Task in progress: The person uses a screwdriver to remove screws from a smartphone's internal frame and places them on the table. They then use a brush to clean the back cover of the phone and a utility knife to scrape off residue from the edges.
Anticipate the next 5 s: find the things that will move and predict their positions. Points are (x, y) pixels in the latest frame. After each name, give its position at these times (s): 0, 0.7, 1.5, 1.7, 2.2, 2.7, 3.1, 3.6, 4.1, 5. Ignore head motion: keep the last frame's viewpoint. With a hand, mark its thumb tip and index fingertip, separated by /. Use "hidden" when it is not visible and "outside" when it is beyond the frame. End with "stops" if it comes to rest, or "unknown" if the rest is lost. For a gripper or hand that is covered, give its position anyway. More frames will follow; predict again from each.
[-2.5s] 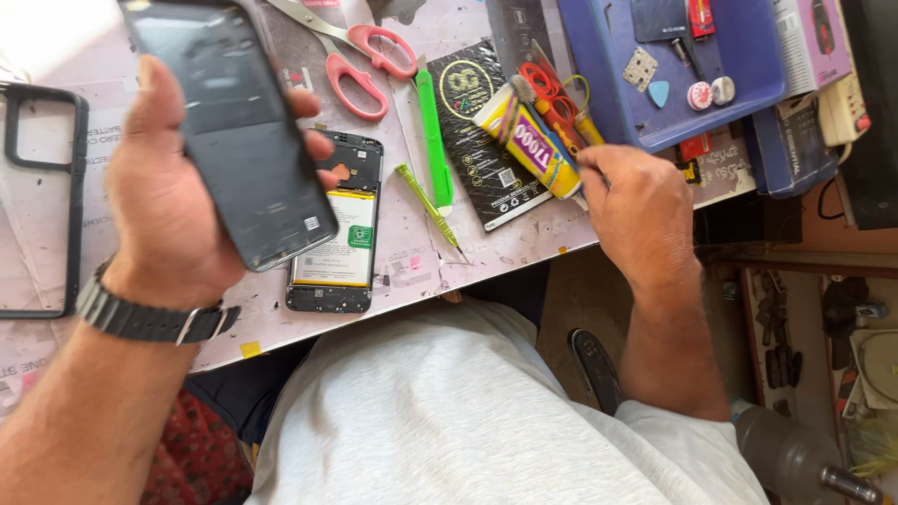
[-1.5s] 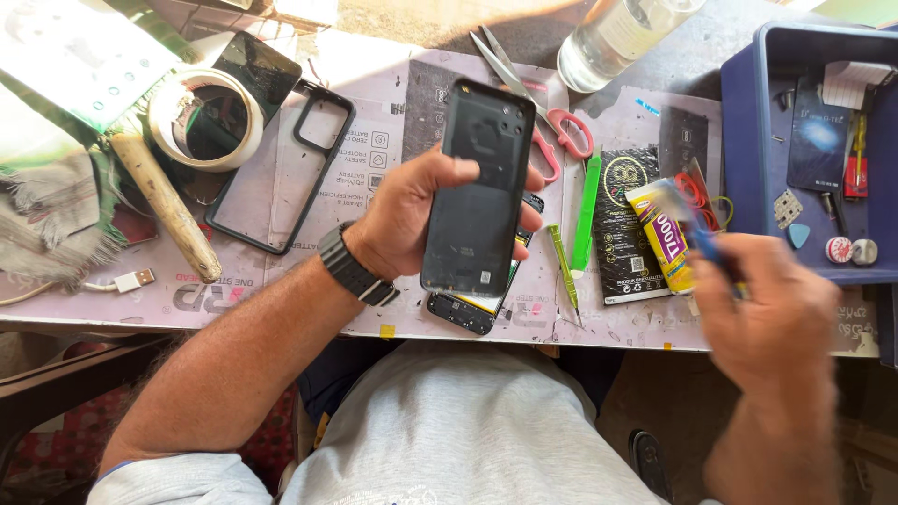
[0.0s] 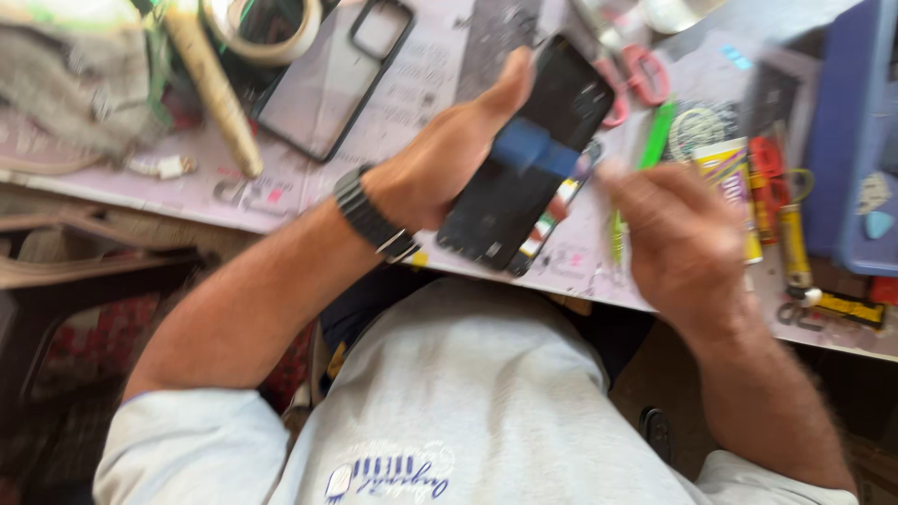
black phone back cover: (526, 154) (525, 115) (513, 118) (527, 137) (523, 168) (523, 175) (523, 186) (526, 198) (525, 190) (549, 102)
blue toothbrush: (589, 168) (534, 238) (616, 223) (610, 194) (612, 209) (633, 191) (637, 191) (658, 133) (649, 138) (544, 236)
left hand: (513, 39)/(581, 131) (488, 18)/(572, 80) (493, 23)/(565, 86) (513, 43)/(581, 108) (525, 70)/(584, 138) (527, 79)/(585, 148) (529, 91)/(590, 147) (529, 91)/(590, 162) (531, 97)/(585, 161) (485, 26)/(593, 77)
right hand: (621, 200)/(602, 170) (564, 242)/(537, 214) (630, 236)/(604, 220) (656, 198)/(634, 185) (669, 181)/(650, 172) (684, 181)/(659, 165) (688, 179)/(667, 163) (679, 155)/(657, 133) (661, 162)/(650, 133) (581, 239)/(555, 219)

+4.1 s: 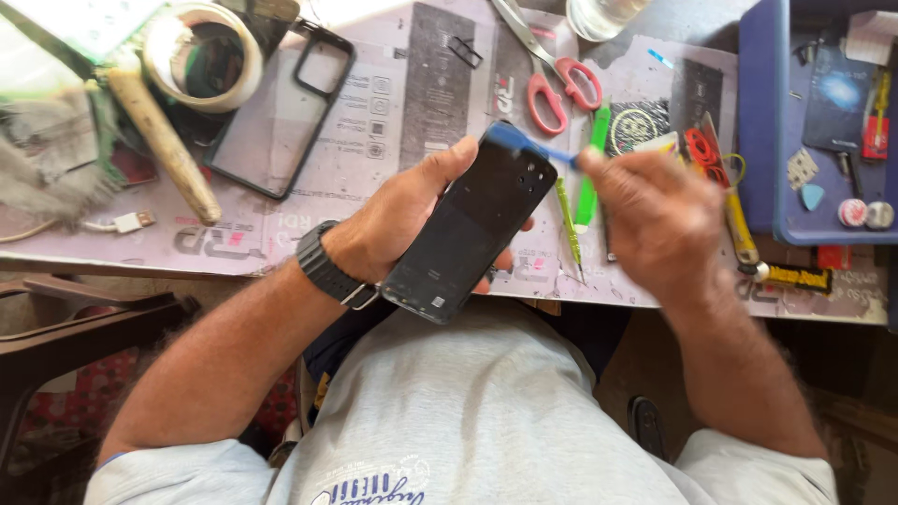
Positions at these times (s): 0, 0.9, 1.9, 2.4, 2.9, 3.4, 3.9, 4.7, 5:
black phone back cover: (469, 224) (465, 150) (470, 162) (485, 188) (485, 204) (479, 210) (490, 227) (471, 201) (472, 175)
blue toothbrush: (578, 163) (492, 267) (554, 208) (533, 211) (536, 209) (591, 155) (600, 163) (604, 193) (558, 227)
left hand: (458, 140)/(524, 189) (388, 95)/(506, 121) (425, 101)/(518, 132) (431, 117)/(534, 152) (426, 124)/(533, 161) (436, 134)/(524, 176) (463, 153)/(529, 211) (454, 141)/(509, 199) (450, 129)/(506, 154)
right hand: (594, 183)/(576, 159) (530, 263)/(500, 250) (586, 232)/(557, 226) (586, 211)/(561, 204) (582, 191)/(559, 175) (619, 168)/(603, 149) (614, 178)/(605, 155) (622, 203)/(604, 188) (580, 244)/(549, 231)

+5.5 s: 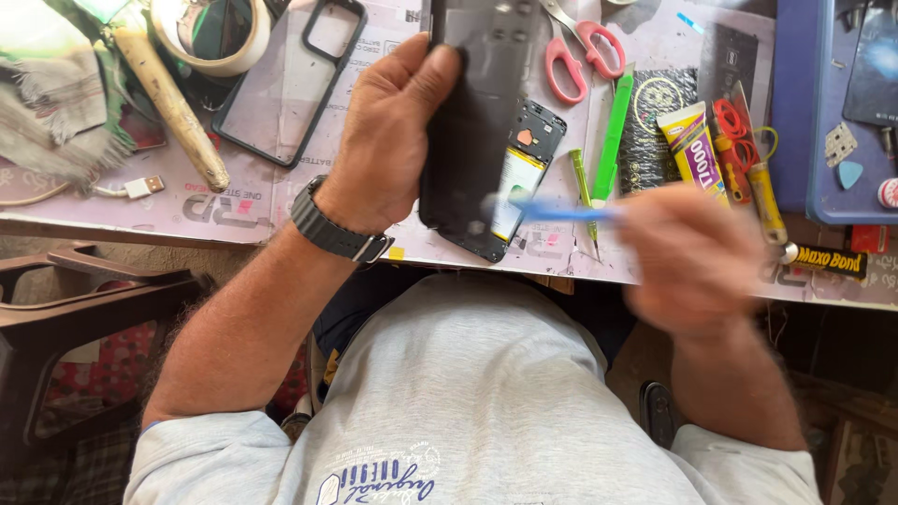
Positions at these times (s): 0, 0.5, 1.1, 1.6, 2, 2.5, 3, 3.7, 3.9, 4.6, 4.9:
black phone back cover: (477, 109) (471, 171) (447, 154) (470, 138) (500, 150) (489, 151) (449, 141) (474, 174) (524, 199) (558, 190) (557, 186)
blue toothbrush: (589, 215) (582, 114) (541, 210) (688, 176) stops
green utility knife: (612, 137) (612, 137) (612, 137) (612, 137) (612, 137) (612, 137) (612, 137) (612, 137) (612, 137) (650, 158) (628, 230)
left hand: (440, 46)/(482, 59) (510, 126)/(556, 171) (481, 93)/(553, 134) (451, 117)/(470, 89) (475, 139)/(473, 97) (470, 136)/(471, 97) (432, 127)/(477, 88) (446, 157)/(507, 135) (502, 172)/(545, 156) (524, 168)/(573, 160) (543, 184)/(548, 151)
right hand: (609, 215)/(605, 198) (585, 155)/(574, 139) (586, 209)/(571, 191) (702, 203)/(710, 186) (538, 255)/(554, 191) (515, 264)/(501, 203) (565, 239)/(588, 189) (552, 176)/(561, 136) (659, 154)/(677, 126) (677, 219)/(681, 187) (665, 287)/(669, 265)

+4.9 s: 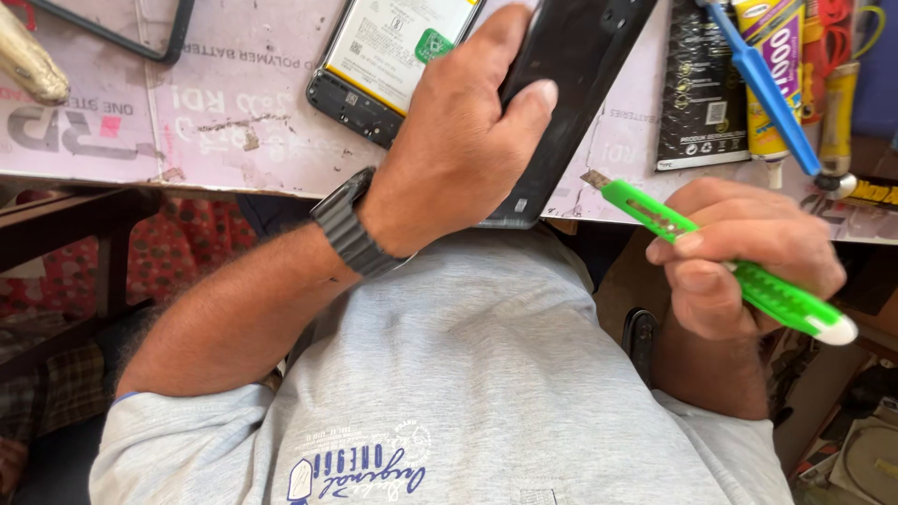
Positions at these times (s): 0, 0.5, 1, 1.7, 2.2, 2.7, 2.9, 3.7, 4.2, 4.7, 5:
black phone back cover: (564, 95) (561, 87) (554, 112) (548, 116) (547, 119) (540, 117) stops
green utility knife: (723, 260) (709, 186) (625, 255) (596, 276) (583, 287) (583, 277) stops
left hand: (544, 91)/(555, 35) (544, 77)/(541, 43) (522, 148)/(556, 55) (491, 149)/(527, 65) (486, 152)/(513, 81) (485, 158)/(518, 79) (487, 159)/(521, 78) (485, 163)/(525, 68) (482, 169)/(528, 66) stops
right hand: (692, 246)/(703, 217) (705, 194)/(692, 153) (623, 254)/(618, 230) (559, 264)/(572, 245) (550, 267)/(561, 249) stops

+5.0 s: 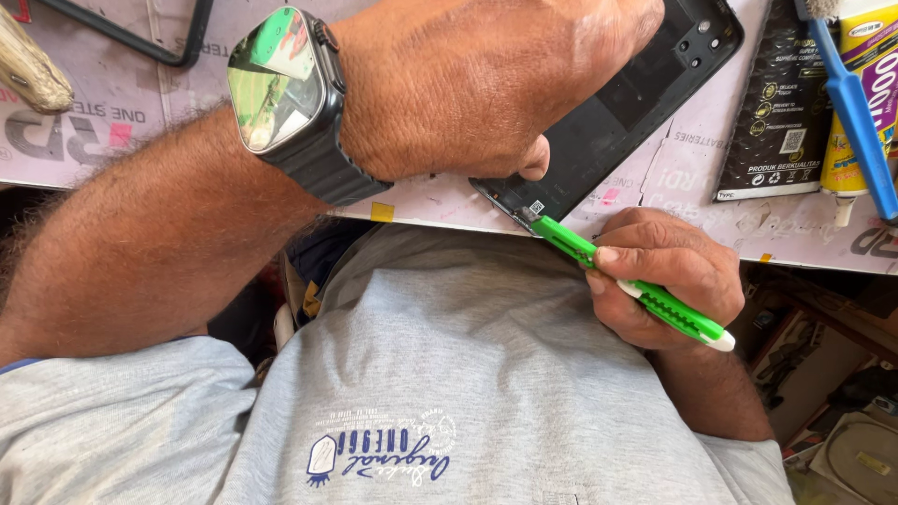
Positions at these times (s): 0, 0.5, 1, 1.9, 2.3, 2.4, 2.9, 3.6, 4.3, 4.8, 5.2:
black phone back cover: (606, 102) (604, 103) (609, 100) (605, 106) (607, 107) (609, 103) (606, 103) (607, 102) (607, 102) (611, 101) (641, 116)
green utility knife: (630, 282) (632, 282) (655, 284) (620, 276) (622, 274) (620, 274) (625, 270) (603, 257) (605, 257) (603, 255) (617, 247)
left hand: (526, 155)/(612, 36) (528, 153)/(613, 37) (527, 150)/(600, 36) (534, 132)/(602, 40) (532, 128)/(596, 41) (530, 130)/(598, 38) (530, 138)/(604, 35) (577, 84)/(613, 28) (573, 89)/(612, 26) (542, 110)/(608, 39) (572, 159)/(635, 58)
right hand: (587, 260)/(607, 249) (589, 257)/(609, 248) (604, 251)/(622, 238) (580, 253)/(603, 244) (579, 251)/(602, 242) (578, 252)/(599, 246) (581, 240)/(601, 230) (571, 235)/(585, 227) (570, 238)/(587, 227) (572, 235)/(587, 227) (577, 234)/(598, 222)

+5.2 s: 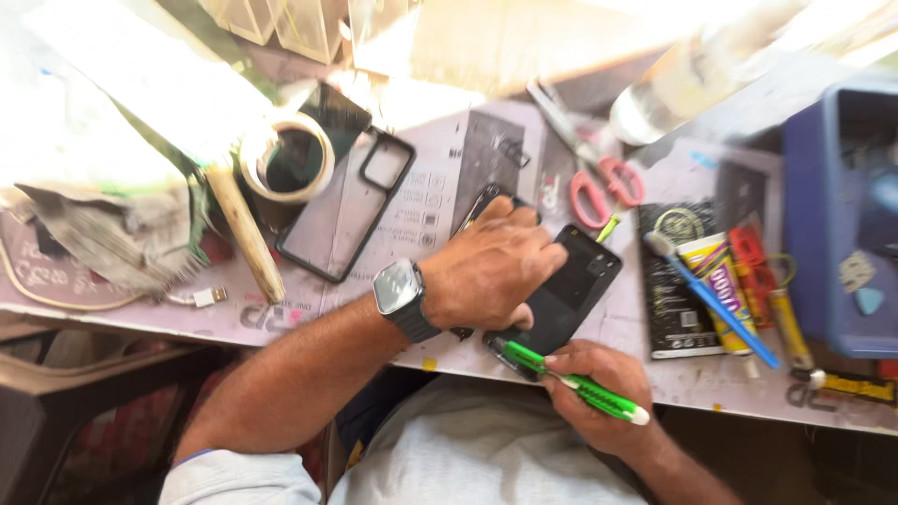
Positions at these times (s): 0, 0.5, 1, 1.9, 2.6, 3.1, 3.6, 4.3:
black phone back cover: (557, 299) (550, 333) (533, 359) (530, 324) stops
green utility knife: (572, 382) (619, 395) (649, 378) (626, 321) stops
left hand: (528, 325)/(543, 272) (517, 359)/(534, 304) (506, 372)/(519, 329) (533, 343)/(517, 295) (534, 335)/(513, 315) stops
right hand: (547, 377)/(554, 364) (595, 391)/(601, 378) (619, 358)/(631, 348) (602, 304)/(618, 294) (593, 302)/(606, 292) stops

